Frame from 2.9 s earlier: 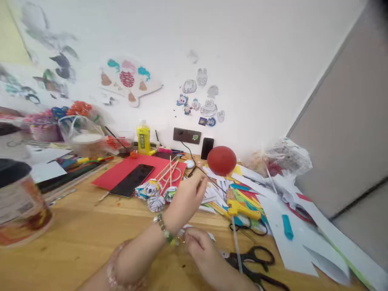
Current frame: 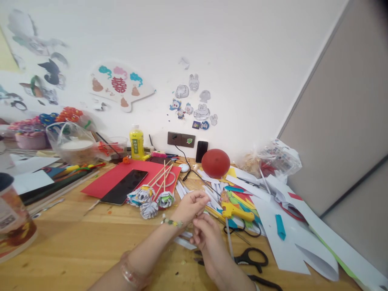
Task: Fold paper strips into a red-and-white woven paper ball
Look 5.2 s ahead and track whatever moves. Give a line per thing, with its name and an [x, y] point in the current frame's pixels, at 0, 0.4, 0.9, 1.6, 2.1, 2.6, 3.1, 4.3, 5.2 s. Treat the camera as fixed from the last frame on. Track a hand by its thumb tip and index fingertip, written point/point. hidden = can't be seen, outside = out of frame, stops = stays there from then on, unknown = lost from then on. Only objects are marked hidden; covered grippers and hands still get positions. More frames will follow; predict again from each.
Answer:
left hand: [210, 196]/[208, 202] [204, 195]/[197, 214] [202, 190]/[199, 210] [198, 192]/[195, 212] [198, 189]/[193, 211] [198, 187]/[194, 210] [198, 185]/[195, 210] [203, 197]/[198, 203] [199, 199]/[199, 205]
right hand: [194, 221]/[198, 228] [192, 219]/[196, 226] [198, 210]/[199, 225] [193, 216]/[194, 221] [190, 216]/[192, 222] [185, 222]/[188, 228] [188, 222]/[189, 226] [173, 245]/[178, 237] [172, 235]/[178, 242]

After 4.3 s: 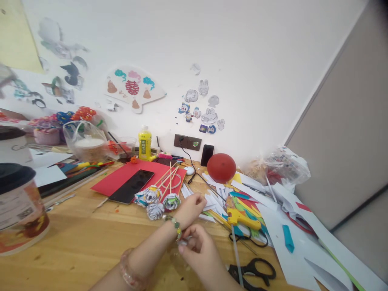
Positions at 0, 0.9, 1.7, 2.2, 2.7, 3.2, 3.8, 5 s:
left hand: [208, 200]/[203, 207] [204, 203]/[203, 208] [203, 203]/[203, 209] [203, 203]/[204, 208] [211, 207]/[210, 205] [210, 201]/[207, 197] [199, 203]/[203, 206] [202, 190]/[203, 189]
right hand: [178, 248]/[182, 240] [177, 238]/[182, 245] [181, 242]/[184, 245] [182, 235]/[183, 241] [187, 239]/[185, 240] [189, 236]/[187, 238] [183, 243]/[184, 236] [177, 242]/[183, 237]

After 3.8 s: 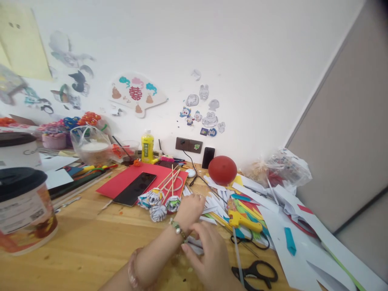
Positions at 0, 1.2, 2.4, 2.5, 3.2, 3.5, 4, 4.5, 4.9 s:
yellow hot glue gun: [242, 221] [242, 221] [242, 221] [242, 221] [242, 221] [241, 216] [242, 211] [264, 207] [260, 211]
left hand: [201, 205]/[205, 208] [204, 193]/[204, 191] [199, 216]/[199, 216] [199, 215]/[199, 216] [202, 213]/[201, 217] [202, 213]/[200, 218] unknown
right hand: [185, 244]/[187, 237] [180, 244]/[185, 239] [205, 223]/[200, 225] [205, 224]/[200, 224] [217, 216]/[212, 213] [252, 211]/[246, 203] [252, 217]/[246, 210] [270, 212]/[267, 208] [268, 218]/[265, 215]

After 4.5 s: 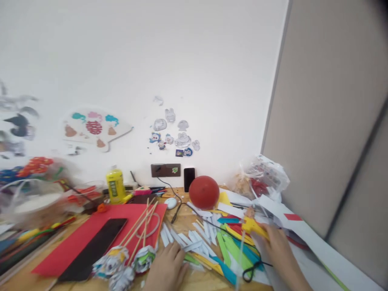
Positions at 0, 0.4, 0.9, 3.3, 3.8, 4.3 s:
yellow hot glue gun: [253, 228] [252, 232] [251, 231] [262, 230] [257, 228] [262, 226]
left hand: [183, 261]/[186, 261] [113, 227]/[104, 236] unknown
right hand: [260, 233]/[257, 227] [261, 239]/[258, 236] [260, 236]/[257, 234] [271, 235]/[267, 229] [251, 248]/[244, 243] [267, 231]/[264, 228]

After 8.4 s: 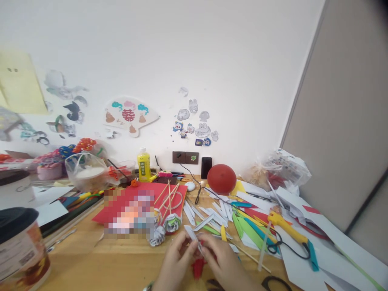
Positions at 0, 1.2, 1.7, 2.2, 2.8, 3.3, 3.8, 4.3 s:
folded white paper strip: [193, 237] [191, 246] [192, 249] [193, 248] [192, 241] [191, 241] [186, 237] [188, 240]
folded red paper strip: [196, 267] [196, 267] [196, 267] [196, 267] [196, 267] [196, 267] [196, 267] [205, 270]
left hand: [200, 239]/[200, 243] [195, 238]/[194, 254] [195, 238]/[193, 258] [187, 232]/[195, 240] [196, 235]/[195, 245] [197, 240]/[197, 245] [193, 236]/[192, 243] [196, 235]/[193, 241]
right hand: [202, 248]/[195, 244] [201, 264]/[196, 264] [202, 263]/[197, 264] [200, 259]/[195, 264] [202, 254]/[196, 258] [200, 257]/[192, 250] [201, 252]/[195, 242] [206, 250]/[204, 253]

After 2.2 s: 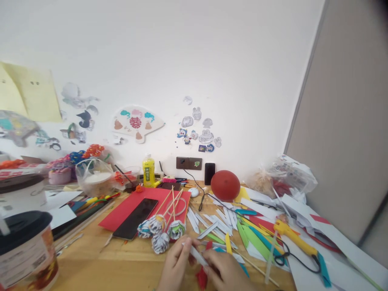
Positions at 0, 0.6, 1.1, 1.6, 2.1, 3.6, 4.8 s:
folded white paper strip: [198, 256] [197, 248] [196, 248] [191, 244] [193, 247] [201, 256] hidden
folded red paper strip: [204, 264] [204, 264] [204, 264] [204, 264] [211, 279] [211, 260] [209, 267]
left hand: [192, 239]/[200, 248] [201, 243]/[200, 252] [202, 247]/[202, 253] [198, 243]/[197, 251] [201, 242]/[198, 249] [209, 257]/[210, 260] unknown
right hand: [205, 268]/[200, 273] [207, 263]/[201, 267] [205, 266]/[197, 258] [206, 261]/[200, 250] [211, 258]/[209, 262] [211, 246]/[212, 250] [221, 244]/[216, 239]

